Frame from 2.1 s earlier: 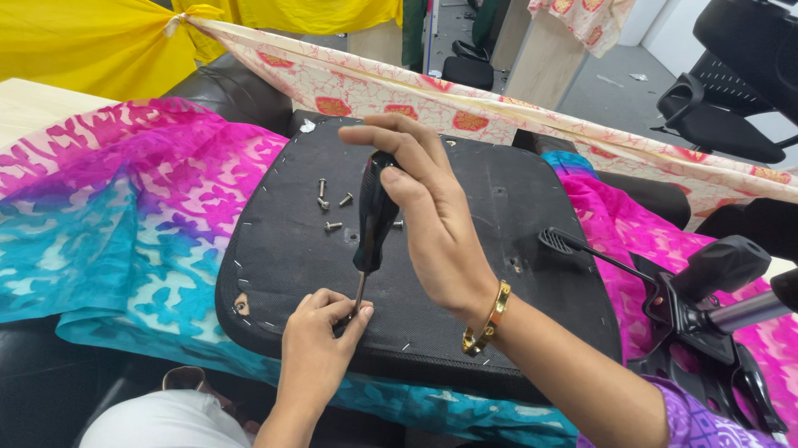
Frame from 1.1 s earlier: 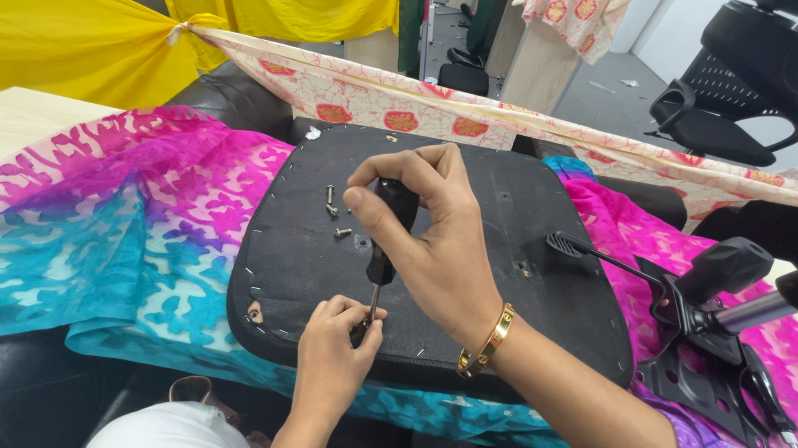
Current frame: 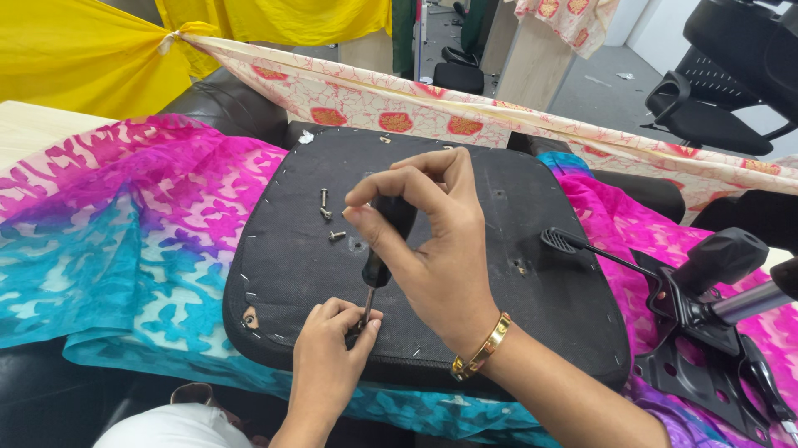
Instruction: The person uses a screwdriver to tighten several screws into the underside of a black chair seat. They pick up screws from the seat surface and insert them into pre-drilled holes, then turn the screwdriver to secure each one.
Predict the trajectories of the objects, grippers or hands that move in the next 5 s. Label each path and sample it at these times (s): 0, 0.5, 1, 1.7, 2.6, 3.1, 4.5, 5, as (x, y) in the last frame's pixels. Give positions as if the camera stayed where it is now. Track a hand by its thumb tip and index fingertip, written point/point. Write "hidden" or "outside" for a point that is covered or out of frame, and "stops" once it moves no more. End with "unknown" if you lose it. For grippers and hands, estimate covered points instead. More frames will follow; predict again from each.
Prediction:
right hand: (349, 216)/(355, 195) (367, 210)/(367, 179) (364, 212)/(353, 173) (368, 204)/(365, 174) (375, 206)/(385, 180) (361, 232)/(359, 188) (414, 228)/(399, 191) (374, 234)/(385, 193)

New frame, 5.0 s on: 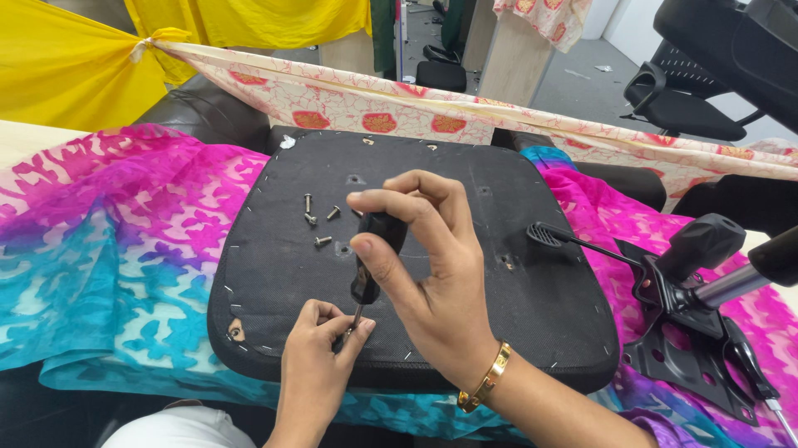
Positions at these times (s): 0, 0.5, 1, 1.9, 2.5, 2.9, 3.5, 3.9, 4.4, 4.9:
black-handled screwdriver: (369, 271) (380, 266) (359, 268) (367, 251) (361, 258) (364, 259) (370, 252) (383, 260) (368, 261) (382, 256)
right hand: (351, 241)/(361, 198) (358, 231)/(369, 199) (345, 239)/(338, 213) (386, 205)/(370, 165) (347, 234)/(356, 185) (364, 219)/(359, 181) (397, 206)/(372, 167) (366, 217)/(393, 186) (367, 235)/(347, 187) (398, 213)/(385, 178)

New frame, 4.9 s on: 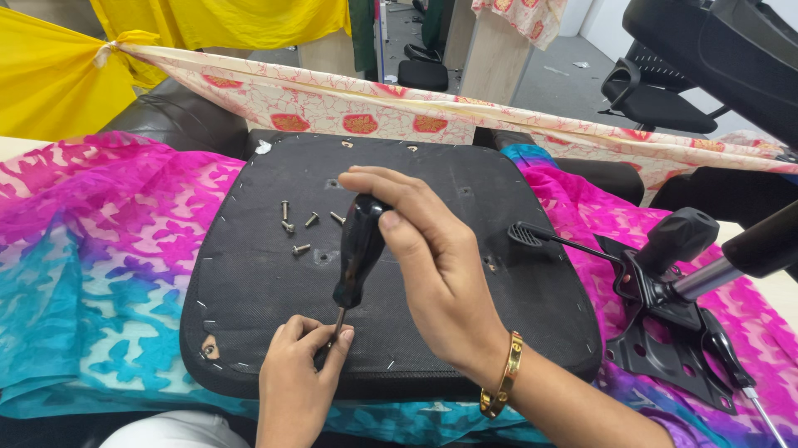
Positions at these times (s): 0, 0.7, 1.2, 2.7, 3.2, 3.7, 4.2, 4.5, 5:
right hand: (369, 222)/(355, 185) (370, 231)/(357, 179) (352, 233)/(333, 197) (336, 242)/(332, 206) (384, 241)/(340, 184) (337, 250)/(342, 198) (339, 241)/(357, 190) (357, 245)/(338, 184) (356, 250)/(349, 199)

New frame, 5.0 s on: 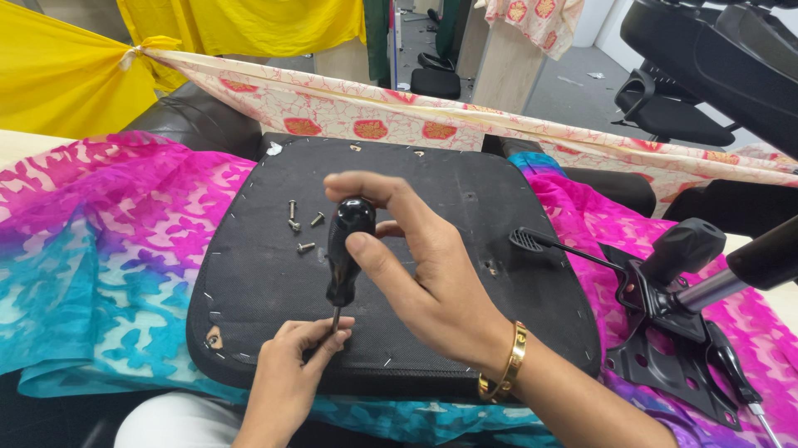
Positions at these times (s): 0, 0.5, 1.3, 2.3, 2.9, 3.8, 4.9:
right hand: (348, 248)/(344, 200) (345, 257)/(328, 211) (331, 250)/(345, 202) (348, 249)/(352, 190) (336, 261)/(357, 196) (351, 258)/(339, 209) (330, 257)/(348, 206)

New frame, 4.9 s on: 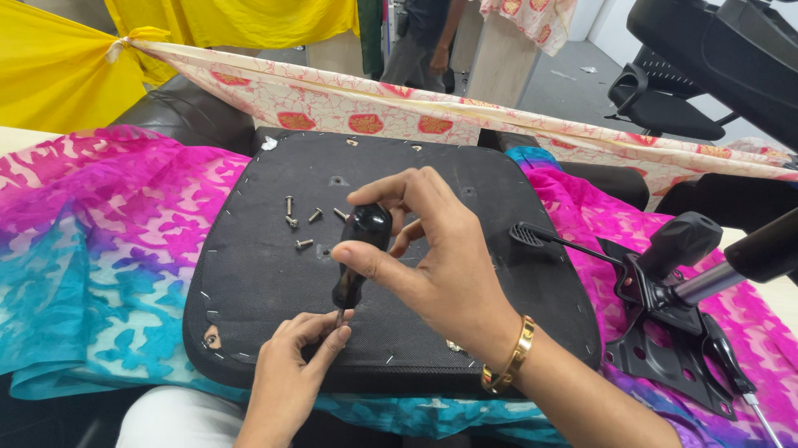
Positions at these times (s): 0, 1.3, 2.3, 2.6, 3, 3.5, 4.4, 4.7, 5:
black-handled screwdriver: (352, 274) (351, 259) (346, 277) (350, 264) (342, 267) (338, 285) (343, 274) (346, 265) (337, 268)
right hand: (335, 251)/(352, 199) (362, 228)/(336, 172) (318, 263)/(317, 218) (338, 246)/(342, 195) (324, 248)/(319, 197) (321, 285)/(304, 218) (327, 267)/(353, 219) (324, 253)/(366, 207) (315, 249)/(364, 209)

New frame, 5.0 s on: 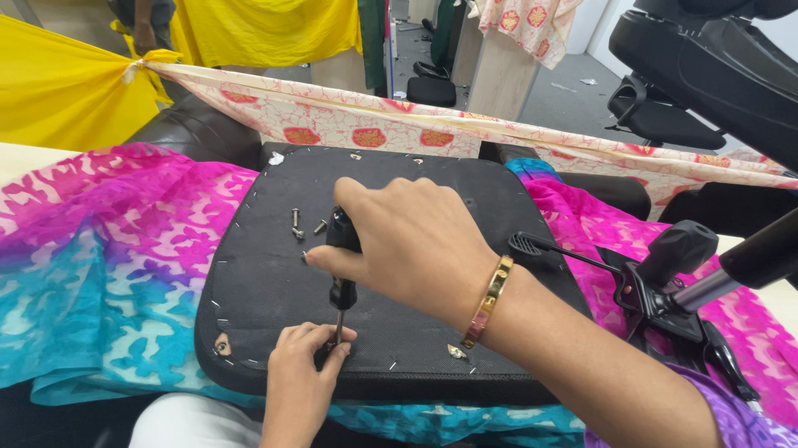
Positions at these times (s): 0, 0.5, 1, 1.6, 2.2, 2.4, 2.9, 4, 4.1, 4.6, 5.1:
black-handled screwdriver: (343, 276) (331, 286) (328, 281) (340, 273) (334, 265) (333, 263) (337, 268) (340, 258) stops
left hand: (348, 345)/(348, 331) (350, 347)/(350, 335) (348, 347)/(350, 335) (349, 344)/(349, 331) (370, 271)/(364, 308) (374, 276)/(361, 309) (373, 267)/(361, 279) (366, 247)/(368, 275) (363, 247)/(371, 292) (377, 256)/(377, 281) (370, 246)/(370, 282)
right hand: (322, 259)/(368, 219) (304, 280)/(322, 236) (298, 272)/(336, 228) (332, 253)/(356, 210) (319, 273)/(352, 228) (317, 268)/(354, 225) (318, 261)/(360, 222) (316, 264)/(367, 230) (313, 267)/(366, 232) (305, 269)/(362, 231) (306, 269)/(360, 232)

